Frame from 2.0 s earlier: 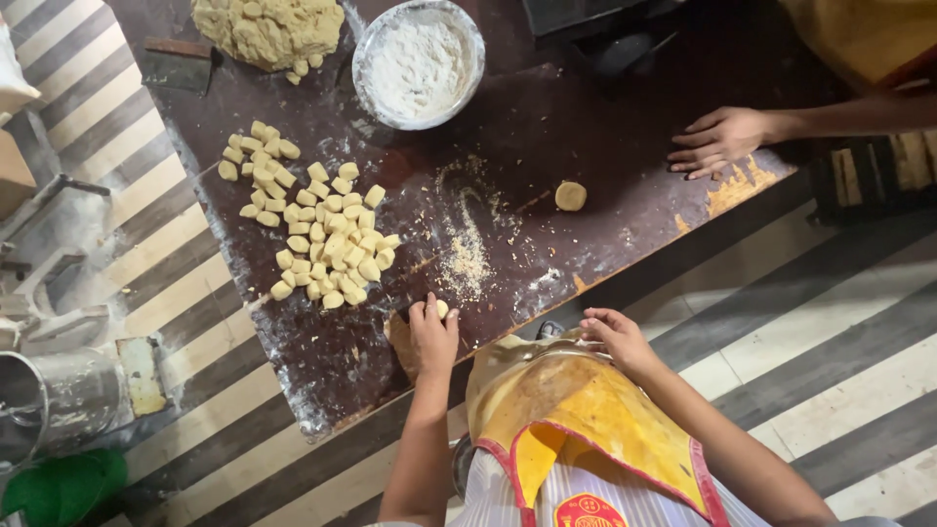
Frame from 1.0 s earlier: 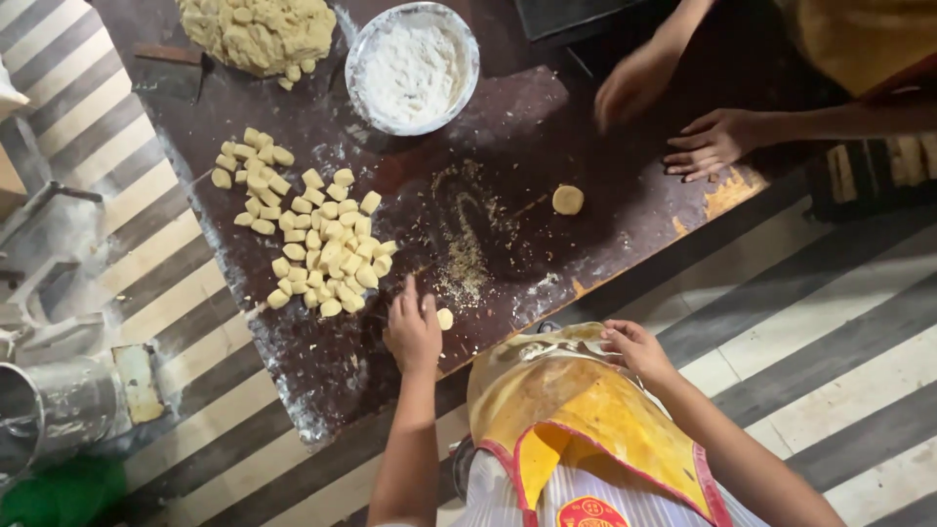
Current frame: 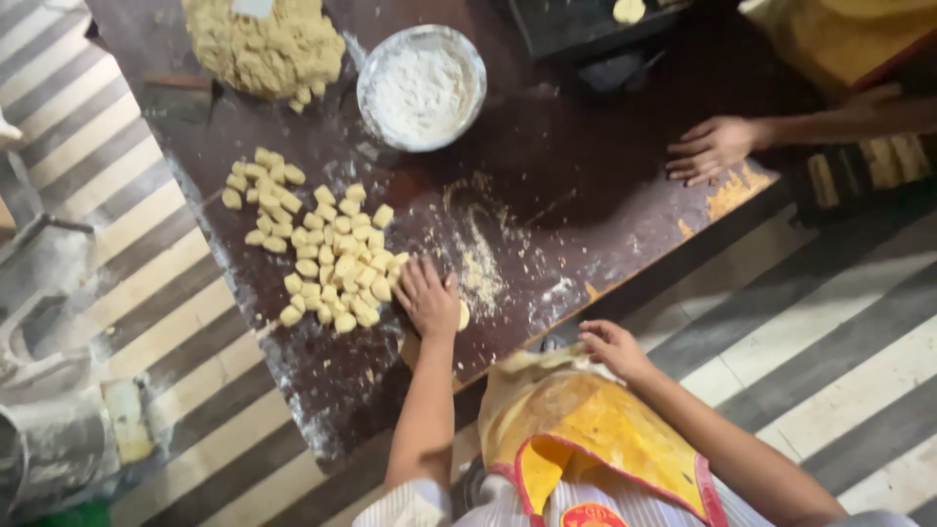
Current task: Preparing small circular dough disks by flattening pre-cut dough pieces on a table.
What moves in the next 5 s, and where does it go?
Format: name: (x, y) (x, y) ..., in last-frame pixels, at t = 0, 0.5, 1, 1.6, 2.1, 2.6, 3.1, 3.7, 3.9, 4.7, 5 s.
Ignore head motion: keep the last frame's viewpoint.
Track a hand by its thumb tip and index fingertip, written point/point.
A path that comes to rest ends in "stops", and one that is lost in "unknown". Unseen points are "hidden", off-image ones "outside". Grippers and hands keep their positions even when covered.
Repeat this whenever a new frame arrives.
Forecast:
small pale dough piece: (461, 313) (469, 303) (554, 235) (571, 192) stops
small pale dough piece: hidden hidden hidden (297, 317) (340, 346) (384, 376) (430, 289) (477, 272) (446, 307) (455, 313) (449, 317)
small pale dough piece: hidden hidden hidden hidden hidden hidden (542, 316) (550, 317) (546, 313) (550, 325) (572, 321)
small pale dough piece: hidden hidden hidden hidden hidden hidden (546, 334) (550, 336) (551, 337) (563, 346) (585, 343)
left hand: (451, 275)/(425, 256) (468, 311)/(457, 308) (417, 327)/(409, 318) (304, 321)/(288, 309) (330, 379)/(317, 370) (387, 378)/(378, 359) (437, 292)/(428, 272) (478, 282)/(476, 261) (452, 310)/(444, 291) (457, 269)/(429, 242) (425, 291)/(418, 285)
right hand: (584, 338)/(579, 331) (526, 322)/(522, 312) (566, 239)/(571, 230) (299, 317)/(274, 300) (310, 321)/(299, 317) (359, 287)/(358, 301) (544, 302)/(532, 303) (547, 320)/(543, 306) (549, 311)/(538, 311) (562, 316)/(547, 321) (584, 315)/(568, 318)

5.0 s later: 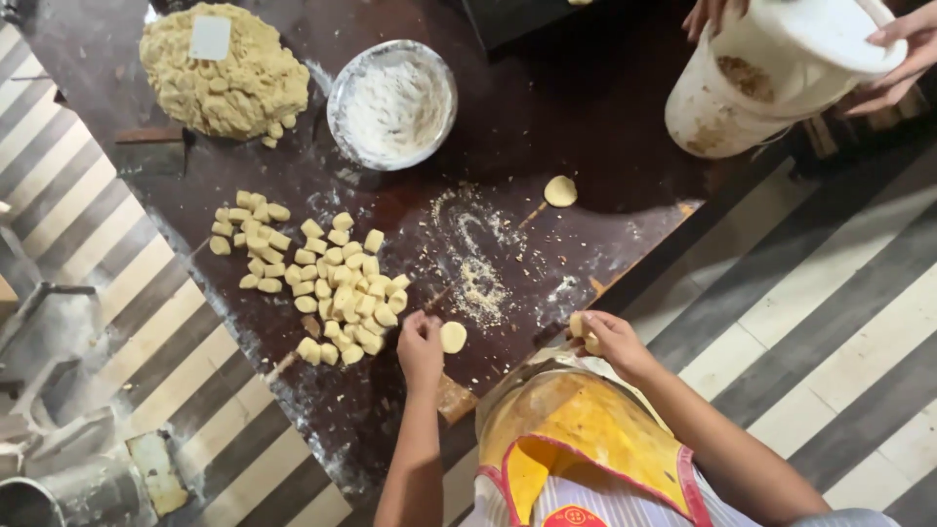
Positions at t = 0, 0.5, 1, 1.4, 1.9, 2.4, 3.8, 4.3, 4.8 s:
small pale dough piece: (452, 337) (565, 296) (589, 199) stops
small pale dough piece: (577, 324) (618, 315) (662, 333) (627, 348) (600, 343) (599, 329) (504, 278) (465, 333) (470, 332)
small pale dough piece: (593, 344) (632, 351) (669, 357) (632, 370) (607, 364) hidden hidden (604, 322) (593, 314)
pile of chopped nut crumbs: (479, 290) (479, 290) (470, 297) (471, 292) (479, 300) (511, 289) (513, 265) stops
left hand: (424, 315)/(416, 309) (561, 297)/(555, 281) (445, 241)/(405, 222) (510, 239)/(514, 197) (470, 312)/(442, 276) (543, 330)/(494, 289) (512, 287)/(500, 267) (475, 332)/(455, 319) (463, 286)/(436, 267)
right hand: (588, 316)/(572, 320) (624, 312)/(610, 310) (669, 331)/(657, 325) (631, 346)/(622, 341) (604, 341)/(596, 335) (600, 327)/(590, 322) (581, 321)/(573, 312) (603, 325)/(594, 313) (592, 312)/(585, 306)

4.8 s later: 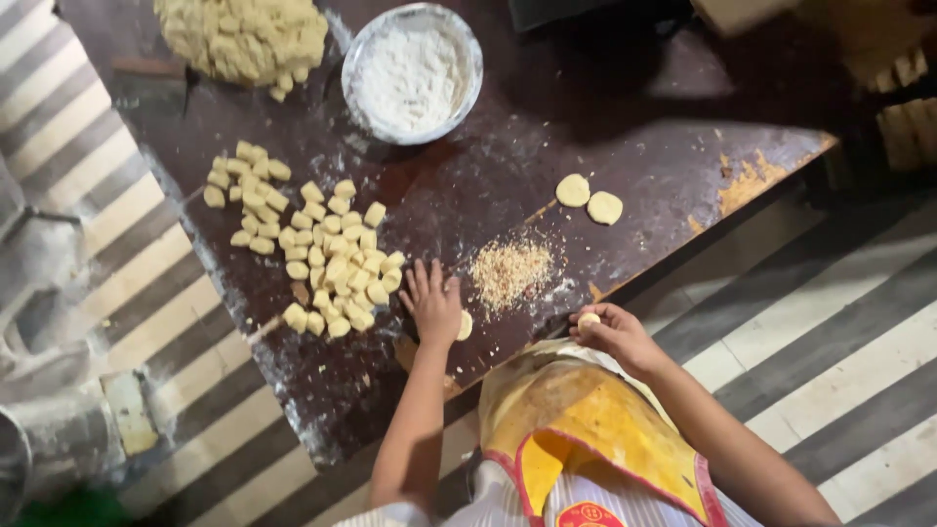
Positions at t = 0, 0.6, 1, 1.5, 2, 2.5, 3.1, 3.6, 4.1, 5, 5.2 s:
small pale dough piece: (463, 325) (456, 321) (570, 227) (597, 138) (597, 138) (597, 138) (597, 138) (597, 138) hidden hidden hidden
small pale dough piece: (589, 321) (585, 317) (592, 316) (506, 271) (452, 310) (454, 312) (457, 314) (582, 295) (615, 162) (615, 162) hidden
small pale dough piece: hidden hidden hidden hidden hidden hidden hidden hidden (351, 324) (359, 364) (357, 373)
left hand: (460, 279)/(434, 256) (460, 319)/(447, 316) (566, 248)/(569, 233) (514, 279)/(506, 262) (462, 311)/(447, 293) (465, 271)/(431, 247) (455, 309)/(437, 304) (563, 301)/(551, 291) (370, 336)/(335, 315) (367, 365)/(346, 361) (371, 376)/(336, 366)
right hand: (588, 319)/(582, 312) (591, 317)/(579, 309) (598, 313)/(588, 307) (575, 309)/(579, 280) (573, 315)/(581, 279) (579, 322)/(584, 281) (597, 327)/(590, 293) (587, 281)/(576, 286) (486, 269)/(483, 251) (308, 333)/(301, 335) (314, 325)/(307, 319)

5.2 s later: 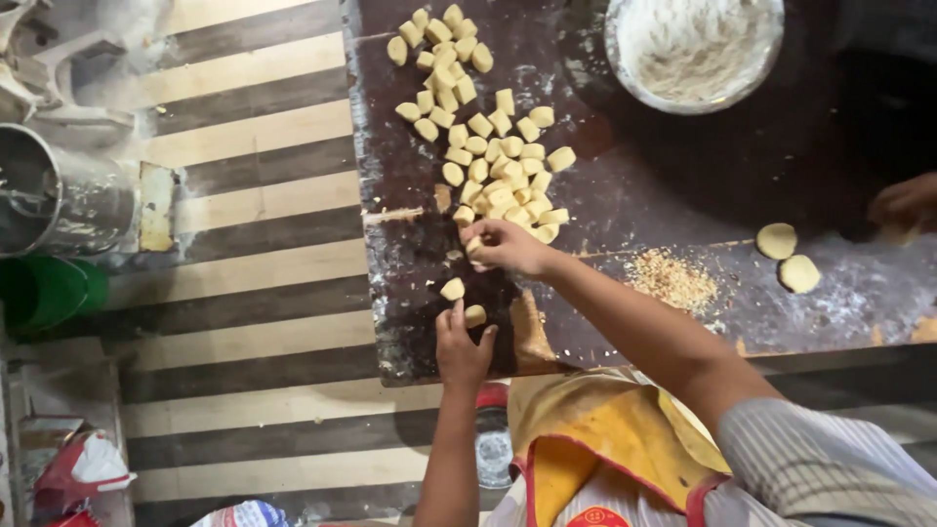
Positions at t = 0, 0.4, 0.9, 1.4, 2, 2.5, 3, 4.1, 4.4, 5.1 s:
small pale dough piece: (474, 315) (476, 323) (533, 310) (640, 284) (606, 298) (602, 305) (594, 307) (860, 326) outside outside
small pale dough piece: (474, 246) (574, 280) (680, 316) (865, 393) (920, 397) (925, 420) (897, 414) outside outside (927, 367)
small pale dough piece: hidden hidden (587, 327) (700, 398) (707, 385) (702, 393) (693, 392) hidden hidden (692, 380)
left hand: (489, 324)/(460, 298) (491, 335)/(465, 316) (537, 316)/(528, 292) (639, 292)/(644, 266) (633, 261)/(620, 217) (633, 271)/(623, 230) (616, 254)/(602, 230) (745, 302)/(746, 278) (694, 387)/(726, 368) (631, 291)/(630, 269)
right hand: (472, 252)/(462, 240) (452, 313)/(424, 288) (578, 308)/(567, 294) (719, 377)/(704, 359) (727, 363)/(702, 349) (719, 368)/(700, 356) (712, 369)/(693, 357) (732, 377)/(710, 366) (709, 367)/(693, 352) (696, 378)/(694, 362)

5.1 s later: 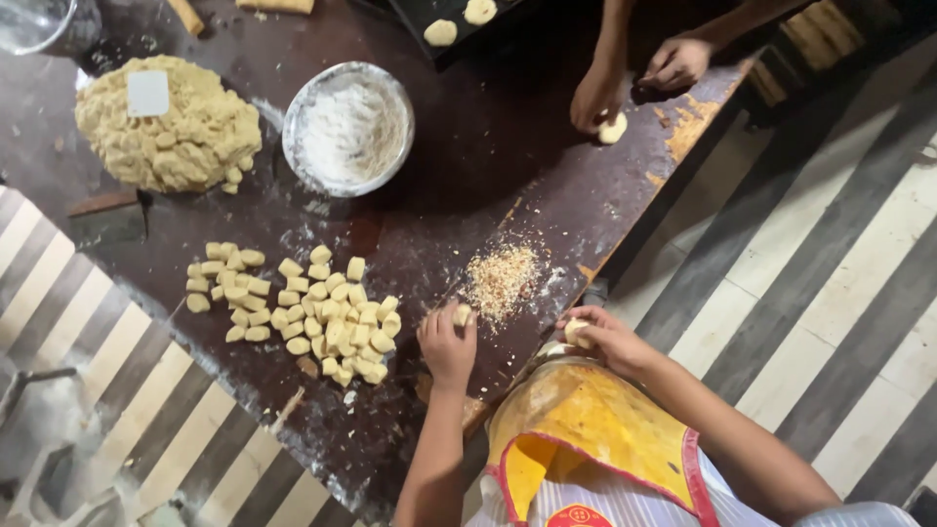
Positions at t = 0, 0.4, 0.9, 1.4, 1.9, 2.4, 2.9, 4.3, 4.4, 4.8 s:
small pale dough piece: (463, 315) (470, 330) (478, 346) (502, 330) (707, 100) (707, 100) hidden hidden hidden hidden
small pale dough piece: (578, 332) (585, 336) (585, 338) (617, 323) (647, 286) (580, 297) (495, 302) (483, 342) (488, 347) (591, 287)
small pale dough piece: hidden hidden hidden hidden hidden (616, 290) (624, 295) (644, 288) stops
left hand: (473, 318)/(457, 305) (463, 293)/(432, 276) (458, 299)/(421, 281) (467, 338)/(450, 337) (638, 284)/(623, 255) (596, 301)/(571, 283) (505, 304)/(489, 293) (476, 338)/(451, 337) (483, 341)/(461, 340) (592, 285)/(585, 272)
right hand: (578, 329)/(569, 317) (585, 335)/(574, 326) (588, 331)/(576, 325) (621, 324)/(607, 311) (648, 280)/(637, 274) (624, 270)/(617, 277) (625, 281)/(620, 286) (660, 278)/(643, 277) stops

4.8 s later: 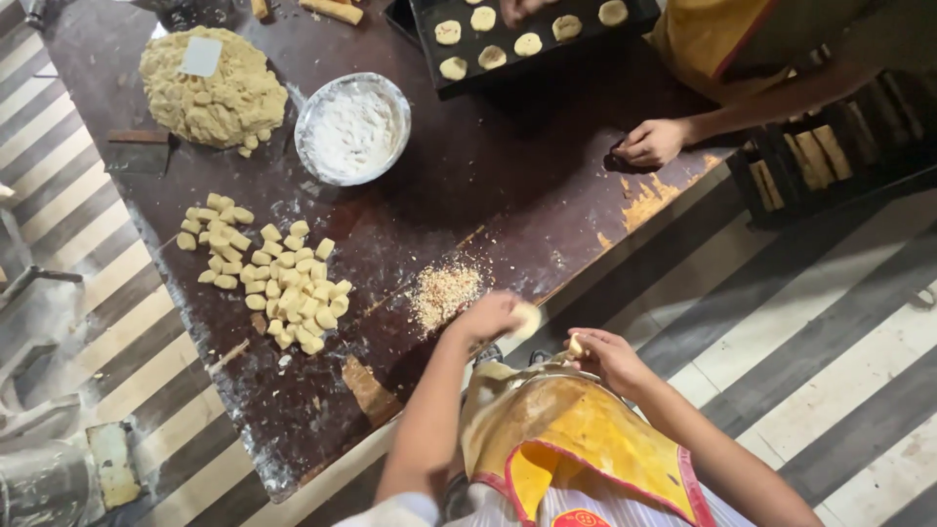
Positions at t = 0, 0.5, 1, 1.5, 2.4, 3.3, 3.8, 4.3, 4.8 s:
small pale dough piece: (524, 319) (551, 189) hidden hidden hidden hidden hidden hidden hidden
small pale dough piece: (577, 346) (526, 330) (414, 343) (422, 341) (445, 340) (519, 204) stops
small pale dough piece: hidden hidden hidden hidden hidden (312, 333) (315, 360) (359, 306) (389, 309)
small pale dough piece: hidden hidden hidden hidden hidden hidden hidden (401, 306) (512, 334)
small pale dough piece: hidden hidden hidden hidden hidden hidden hidden (406, 326) (517, 360)
left hand: (523, 318)/(525, 304) (531, 337)/(529, 318) (424, 337)/(407, 328) (409, 299)/(376, 284) (447, 341)/(434, 336) (325, 334)/(293, 328) (325, 364)/(307, 350) (360, 310)/(354, 297) (395, 316)/(385, 297)
right hand: (581, 334)/(570, 331) (546, 328)/(546, 307) (564, 336)/(558, 326) (578, 340)/(573, 333) (535, 336)/(527, 329) (359, 322)/(343, 295) (329, 323)/(304, 319) (397, 308)/(397, 299) (524, 328)/(509, 331)

